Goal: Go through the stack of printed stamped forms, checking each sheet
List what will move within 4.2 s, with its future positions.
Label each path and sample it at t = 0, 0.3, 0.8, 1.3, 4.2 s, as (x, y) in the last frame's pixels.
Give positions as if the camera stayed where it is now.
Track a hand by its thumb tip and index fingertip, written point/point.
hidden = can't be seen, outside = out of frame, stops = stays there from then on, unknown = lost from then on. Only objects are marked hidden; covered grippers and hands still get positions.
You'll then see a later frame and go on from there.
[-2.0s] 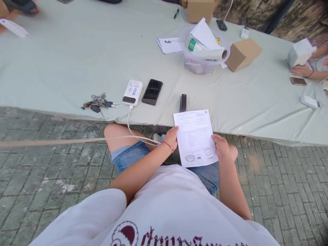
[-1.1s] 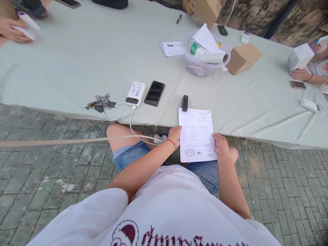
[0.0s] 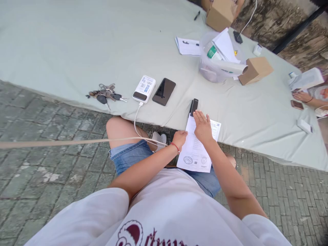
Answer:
stack of printed stamped forms: (198, 144) (198, 144) (197, 145) hidden (208, 149)
right hand: (199, 125)/(193, 113) (197, 126)/(192, 113) (200, 123)/(196, 112) (214, 158)/(211, 154) (214, 163)/(215, 157)

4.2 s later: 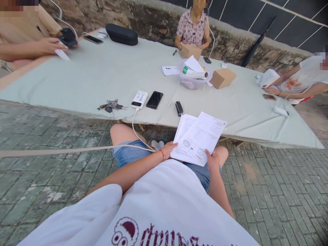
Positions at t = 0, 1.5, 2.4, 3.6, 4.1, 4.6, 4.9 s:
stack of printed stamped forms: (197, 139) (192, 140) (193, 139) (204, 115) (197, 132) (197, 136) (198, 137)
left hand: (181, 144)/(181, 143) (181, 146)/(181, 145) (183, 142)/(181, 139) (188, 120)/(186, 121) (190, 136)/(193, 131) (184, 130)/(189, 130) (184, 130)/(191, 131)
right hand: (205, 150)/(207, 147) (202, 148)/(203, 146) (200, 143)/(199, 140) (200, 122)/(203, 115) unknown

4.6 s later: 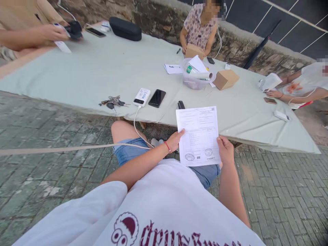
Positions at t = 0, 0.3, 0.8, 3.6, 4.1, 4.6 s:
stack of printed stamped forms: (199, 137) (200, 137) (205, 140) (192, 134) (187, 137) (185, 138)
left hand: (187, 130)/(191, 130) (187, 130)/(193, 131) (183, 125)/(184, 128) (184, 133)/(182, 133) (180, 133)/(177, 134) (178, 134)/(173, 135)
right hand: (217, 139)/(215, 137) (218, 139)/(216, 139) (224, 143)/(223, 142) (188, 117)/(187, 107) (180, 115)/(179, 109) (186, 118)/(178, 110)

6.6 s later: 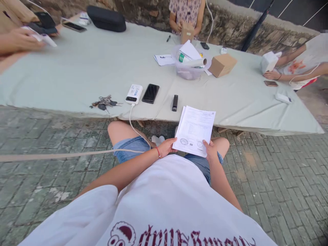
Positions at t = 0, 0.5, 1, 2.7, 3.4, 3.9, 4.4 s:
stack of printed stamped forms: (195, 131) (190, 132) (188, 133) (189, 131) (189, 132) (206, 130) (195, 130)
left hand: (179, 138)/(181, 141) (173, 142)/(172, 142) unknown
right hand: (202, 141)/(203, 139) (197, 143)/(197, 141) (194, 144)/(194, 143) (196, 144)/(197, 142) (197, 144)/(198, 142) (213, 142)/(215, 140) (205, 142)/(206, 140)

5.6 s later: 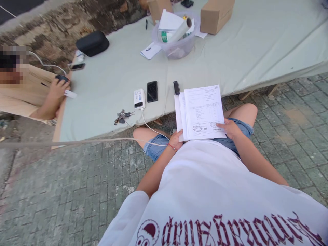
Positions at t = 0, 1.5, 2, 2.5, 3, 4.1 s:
stack of printed stamped forms: (201, 113) (206, 108) (200, 113) (200, 112) (206, 108) (196, 115)
right hand: (214, 125)/(215, 121) (222, 119)/(222, 116) (213, 122)/(214, 119) (216, 122)/(214, 119) (228, 114)/(228, 113) (207, 115)/(207, 114)

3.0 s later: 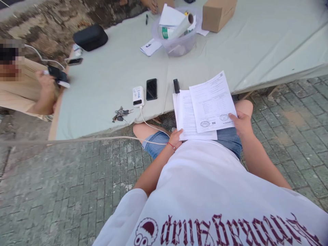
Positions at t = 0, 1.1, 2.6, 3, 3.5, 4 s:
stack of printed stamped forms: (206, 107) (196, 114) (210, 82) (211, 69) (211, 67) (210, 101)
left hand: (185, 129)/(184, 127) (185, 128)/(185, 127) (192, 87)/(193, 82) (194, 91)/(191, 82) (195, 84)/(197, 85) (192, 101)/(197, 102)
right hand: (228, 114)/(228, 113) (207, 114)/(207, 114) (212, 78)/(212, 75) (209, 79)/(209, 67) (214, 77)/(213, 72) (226, 95)/(223, 98)

